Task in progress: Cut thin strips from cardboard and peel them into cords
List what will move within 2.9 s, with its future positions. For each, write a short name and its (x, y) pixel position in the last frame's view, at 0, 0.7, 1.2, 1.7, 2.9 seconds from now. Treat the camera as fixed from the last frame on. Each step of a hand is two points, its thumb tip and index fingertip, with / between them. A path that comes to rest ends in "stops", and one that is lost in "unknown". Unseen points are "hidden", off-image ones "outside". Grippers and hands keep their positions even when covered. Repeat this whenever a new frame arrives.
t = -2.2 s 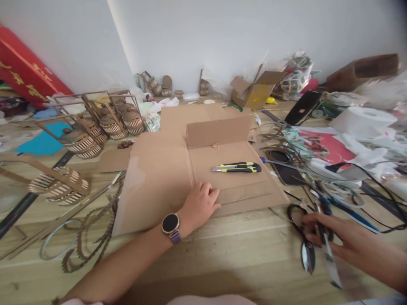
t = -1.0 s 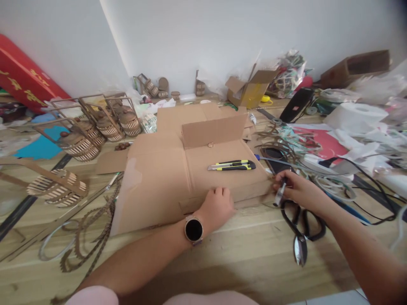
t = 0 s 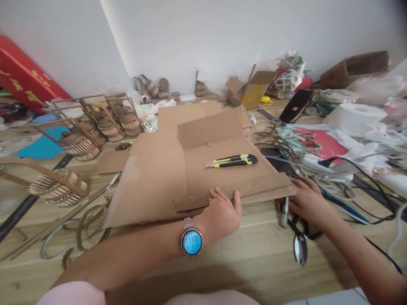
long metal ruler: (233, 191) (232, 198) stops
left hand: (225, 205)/(235, 194) (217, 205)/(226, 200) (197, 204)/(207, 198) (190, 210)/(197, 200) (189, 211)/(194, 203)
right hand: (282, 196)/(278, 196) (274, 200)/(270, 201) (281, 203)/(273, 201) unknown

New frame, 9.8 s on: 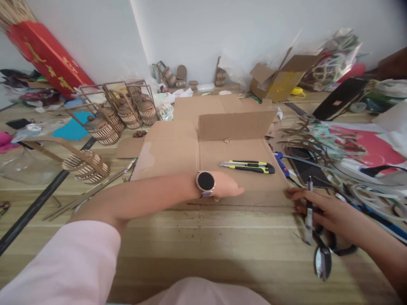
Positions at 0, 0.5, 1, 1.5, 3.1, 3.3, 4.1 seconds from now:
black and clear pen: (310, 211) (310, 211) (310, 210) (310, 210) (311, 211) (364, 235) (302, 231)
long metal ruler: (247, 198) (247, 199) (248, 198) (248, 198) (250, 199) (254, 200) (254, 202)
left hand: (232, 191)/(233, 196) (236, 192)/(263, 200) (215, 198)/(232, 201) (213, 200)/(232, 201) (250, 193)/(250, 208) (247, 193)/(257, 208) (248, 195)/(251, 209)

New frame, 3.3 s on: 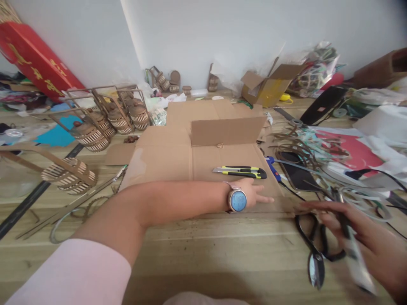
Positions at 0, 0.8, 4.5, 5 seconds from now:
black and clear pen: (351, 239) (294, 238) (297, 234) (347, 234)
right hand: (316, 214)/(305, 209) (255, 218)/(256, 223) (263, 219)/(260, 221) (299, 216)/(297, 219)

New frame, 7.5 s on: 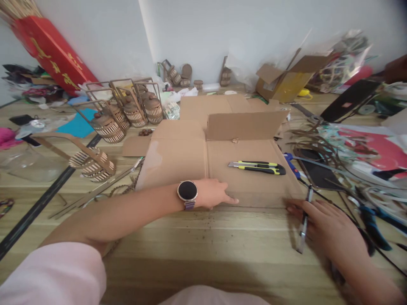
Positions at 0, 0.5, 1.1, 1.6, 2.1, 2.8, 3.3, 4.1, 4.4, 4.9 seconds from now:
black and clear pen: (305, 219) (304, 219) (303, 218) (295, 239) (239, 219) (237, 220) (332, 236) (234, 217) (235, 216) hidden
left hand: (213, 205)/(237, 202) (212, 205)/(237, 202) (215, 191)/(236, 205) (210, 191)/(236, 203) (214, 198)/(233, 204) (213, 199)/(236, 204) (206, 195)/(238, 203) (213, 198)/(234, 205) (212, 199)/(233, 206) (205, 194)/(236, 205)

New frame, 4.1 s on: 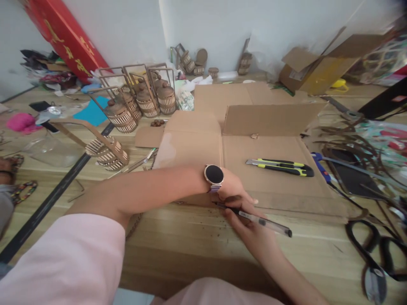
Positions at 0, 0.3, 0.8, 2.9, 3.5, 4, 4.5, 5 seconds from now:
black and clear pen: (254, 219) (255, 218) hidden (346, 225) (247, 220) (267, 219) (268, 224) (269, 227)
long metal ruler: (274, 202) (274, 202) (276, 202) (281, 182) (227, 204) (212, 210) stops
flattened cardboard box: (224, 158) (224, 158) (224, 158) (233, 164) stops
left hand: (228, 196)/(251, 205) (228, 197)/(250, 206) (220, 191)/(253, 205) (155, 179)/(158, 177) (162, 194)/(168, 186) (168, 210)/(177, 206) stops

